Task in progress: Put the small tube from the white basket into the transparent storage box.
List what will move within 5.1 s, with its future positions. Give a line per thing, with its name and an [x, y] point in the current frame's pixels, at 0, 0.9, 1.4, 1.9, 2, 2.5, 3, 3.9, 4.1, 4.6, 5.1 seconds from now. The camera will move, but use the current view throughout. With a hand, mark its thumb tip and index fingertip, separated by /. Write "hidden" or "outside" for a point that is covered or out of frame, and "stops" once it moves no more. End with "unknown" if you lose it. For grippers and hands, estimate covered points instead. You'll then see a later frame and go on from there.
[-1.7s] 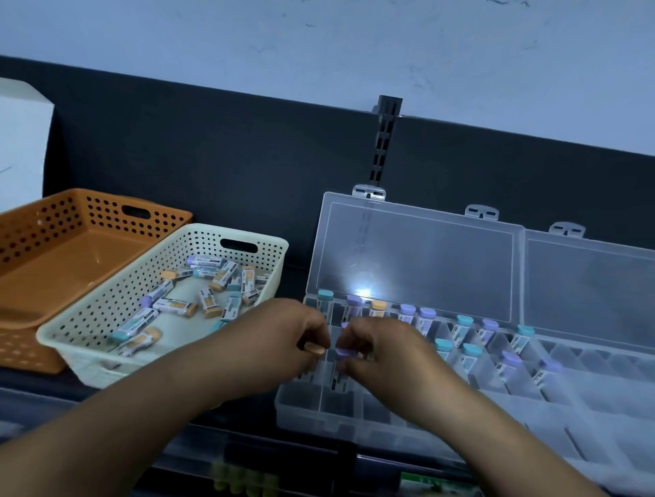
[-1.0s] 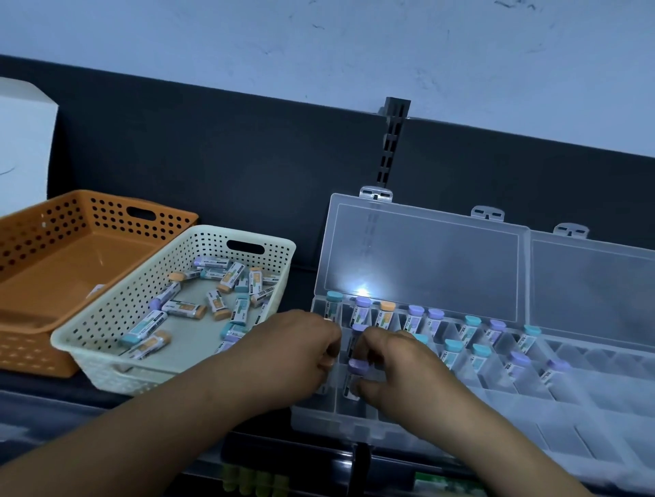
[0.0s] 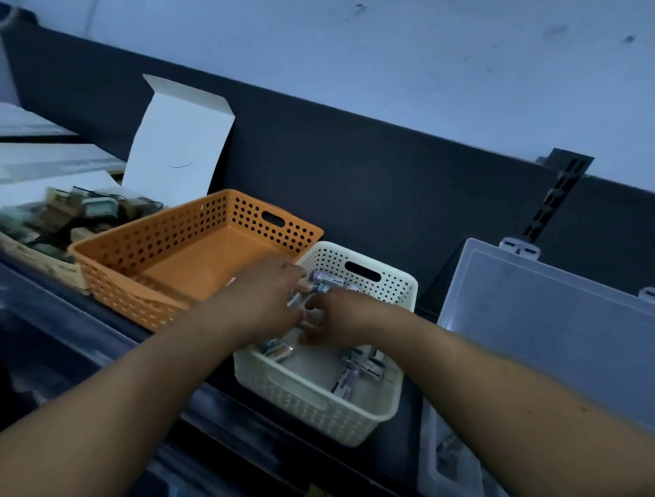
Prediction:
orange-capped small tube: hidden [300, 296] [379, 292] [535, 358] [559, 378] [561, 492] hidden hidden hidden hidden hidden
orange-capped small tube: hidden [318, 318] [432, 300] [598, 366] [630, 390] outside outside hidden hidden hidden hidden
purple-capped small tube: [326, 279] [326, 279] [326, 279] [326, 279] [326, 279] [326, 279] [326, 279] [326, 279] [325, 281] [322, 286] [341, 256]
left hand: [311, 307]/[311, 261] [313, 304]/[322, 262] [394, 293]/[404, 279] [563, 347]/[564, 340] [588, 373]/[591, 360] [596, 485]/[621, 489] [565, 481]/[578, 468] [305, 307]/[304, 254] [304, 309]/[298, 258] [306, 312]/[301, 259] [329, 287]/[321, 247]
right hand: [301, 336]/[305, 306] [319, 326]/[313, 313] [419, 308]/[412, 279] [565, 358]/[558, 324] [592, 384]/[585, 354] [610, 495]/[620, 494] outside/[594, 494] [340, 328]/[333, 270] [317, 309]/[315, 273] [319, 305]/[319, 284] [333, 272]/[333, 267]

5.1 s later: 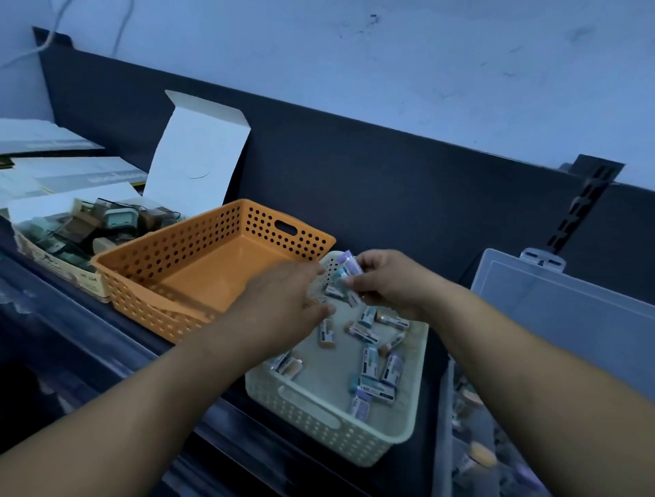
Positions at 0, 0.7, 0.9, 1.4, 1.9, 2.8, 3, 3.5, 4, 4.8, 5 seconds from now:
teal-capped small tube: [334, 291] [580, 367] outside outside outside hidden hidden hidden hidden hidden outside
purple-capped small tube: [351, 266] [615, 364] outside outside outside hidden hidden hidden hidden hidden hidden
teal-capped small tube: [279, 360] [279, 360] [279, 360] [279, 360] [279, 360] [279, 360] [279, 360] [279, 360] [321, 352] [411, 337] [506, 358]
orange-capped small tube: [291, 368] [291, 368] [291, 368] [291, 368] [291, 368] [291, 368] [291, 368] [305, 366] [318, 365] [426, 320] [552, 354]
left hand: [338, 299]/[330, 258] [582, 357]/[582, 342] outside outside outside [363, 333]/[353, 262] [311, 328]/[300, 267] [290, 309]/[298, 271] [290, 311]/[296, 272] [410, 318]/[412, 313] [496, 339]/[500, 340]
right hand: [343, 284]/[343, 278] [612, 350]/[606, 353] outside outside outside [402, 364]/[396, 284] [334, 362]/[321, 292] [301, 382]/[293, 352] [327, 367]/[323, 355] [410, 333]/[391, 331] [532, 349]/[506, 341]

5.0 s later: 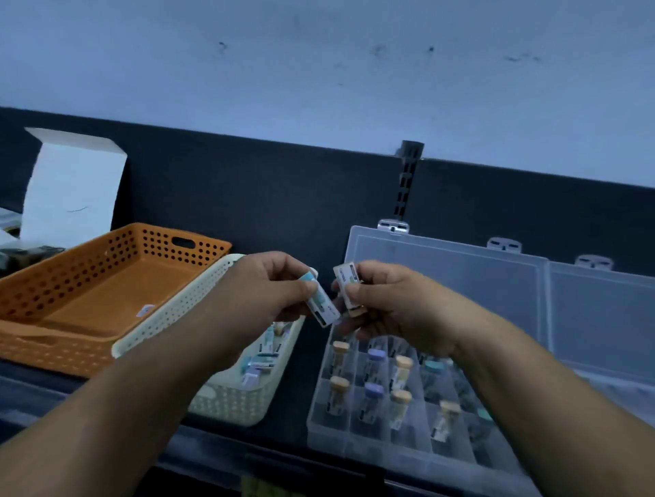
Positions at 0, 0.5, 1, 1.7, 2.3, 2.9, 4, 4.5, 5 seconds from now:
teal-capped small tube: [319, 299] [534, 362] [583, 436] [564, 447] stops
orange-capped small tube: [350, 288] [587, 376] [622, 454] [601, 458] stops
teal-capped small tube: hidden hidden hidden hidden hidden hidden [224, 276] [380, 284] [546, 356]
orange-capped small tube: hidden hidden hidden hidden hidden [255, 312] [249, 277] [461, 303] outside
left hand: [313, 287]/[316, 287] [521, 349]/[523, 339] [596, 429]/[600, 414] [531, 382]/[527, 343] [249, 286]/[244, 257] [204, 298]/[212, 272] [226, 270]/[230, 250] [370, 274]/[380, 263] [542, 337]/[550, 336]
right hand: [343, 289]/[328, 288] [589, 378]/[592, 375] [613, 450]/[630, 448] [564, 393]/[554, 372] [302, 293]/[295, 269] [248, 333]/[249, 305] [238, 302]/[242, 281] [447, 275]/[439, 280] [647, 391]/[637, 374]

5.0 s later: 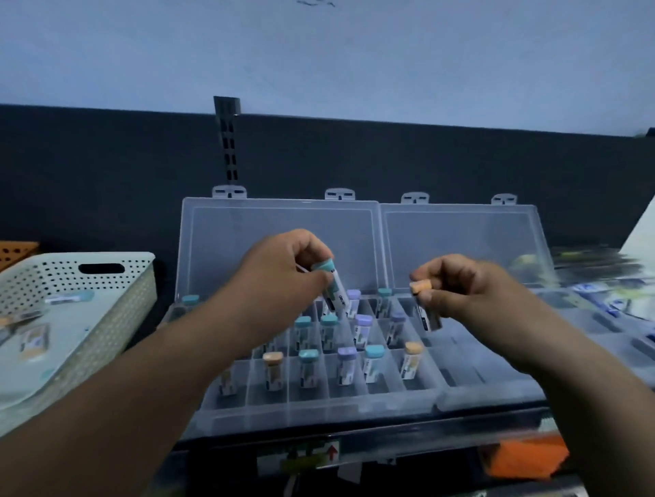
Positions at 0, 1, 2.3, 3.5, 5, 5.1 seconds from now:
teal-capped small tube: [333, 286] [356, 303] hidden hidden hidden hidden
orange-capped small tube: [426, 304] [401, 296] hidden hidden hidden hidden
teal-capped small tube: [70, 297] [70, 297] hidden [67, 312] [112, 270] [122, 267]
orange-capped small tube: [34, 341] [34, 341] [34, 341] [18, 323] [144, 272] [156, 269]
left hand: [330, 269]/[333, 267] [354, 292]/[360, 284] [62, 280]/[37, 212] outside [97, 274]/[105, 268] [111, 264]/[115, 264]
right hand: [418, 296]/[409, 284] [391, 295]/[395, 295] [107, 290]/[111, 229] [20, 351]/[41, 314] [154, 263]/[131, 247] [167, 260]/[146, 245]

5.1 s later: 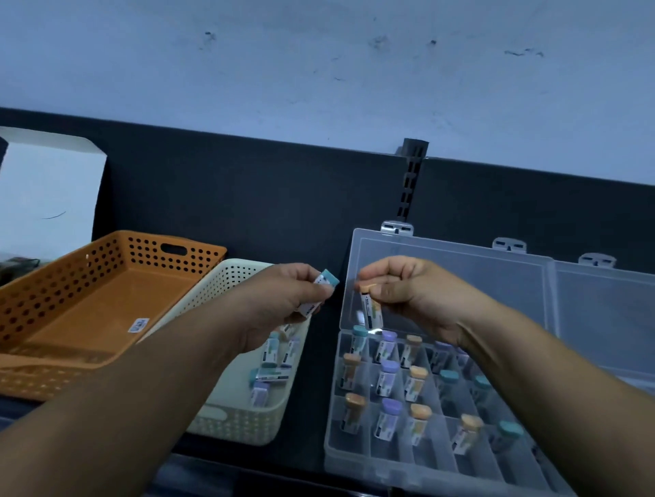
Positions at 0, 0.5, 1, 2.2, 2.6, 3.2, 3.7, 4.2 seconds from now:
teal-capped small tube: [318, 292] [360, 320] [361, 336] hidden hidden hidden hidden [359, 343]
orange-capped small tube: [370, 306] [406, 328] [391, 342] hidden hidden hidden hidden [386, 348]
purple-capped small tube: hidden [194, 336] [194, 336] [194, 336] [195, 333] [214, 321] [217, 307] [303, 287]
orange-capped small tube: hidden [212, 314] [212, 314] [212, 314] [217, 310] [226, 302] [234, 295] [377, 295]
left hand: [329, 294]/[333, 294] [368, 309]/[374, 300] [360, 322]/[366, 313] [198, 319]/[198, 293] [183, 317]/[197, 290] [185, 313]/[199, 287] [216, 294]/[216, 263] [303, 300]/[321, 278]
right hand: [369, 296]/[360, 281] [404, 315]/[403, 314] [391, 330]/[399, 333] [227, 337]/[220, 294] [174, 366]/[200, 326] [208, 339]/[202, 314] [229, 322]/[214, 290] [370, 310]/[367, 293]

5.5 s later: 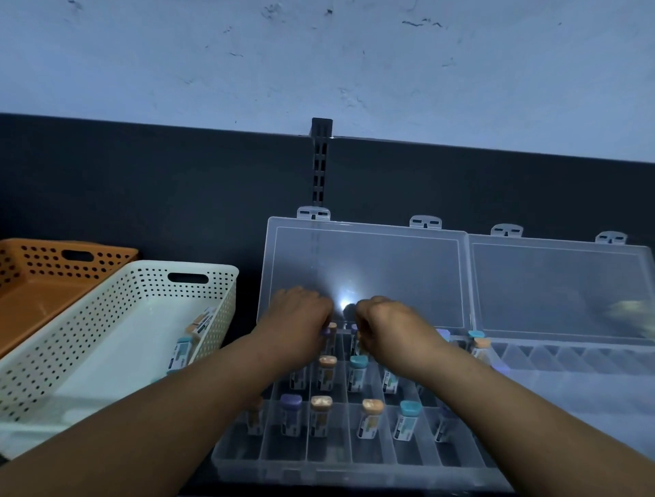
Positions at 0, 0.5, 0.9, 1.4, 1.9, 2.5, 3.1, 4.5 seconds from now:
teal-capped small tube: [173, 383] [173, 383] [173, 383] [157, 380] [142, 376] [118, 341] [175, 296] [383, 340]
teal-capped small tube: [177, 357] [177, 357] [177, 357] hidden hidden [140, 329] [246, 285] [418, 344]
left hand: [330, 323]/[329, 319] [268, 303]/[261, 250] [137, 320]/[121, 262] [111, 338]/[101, 281] [109, 339]/[102, 289] [93, 314]/[105, 278] [166, 290]/[187, 277] [383, 330]/[391, 320]
right hand: [363, 330]/[368, 332] [298, 315]/[298, 265] [174, 332]/[181, 270] [175, 394]/[151, 356] [139, 389]/[166, 351] [129, 354]/[148, 336] [243, 281]/[230, 293] [423, 342]/[425, 335]

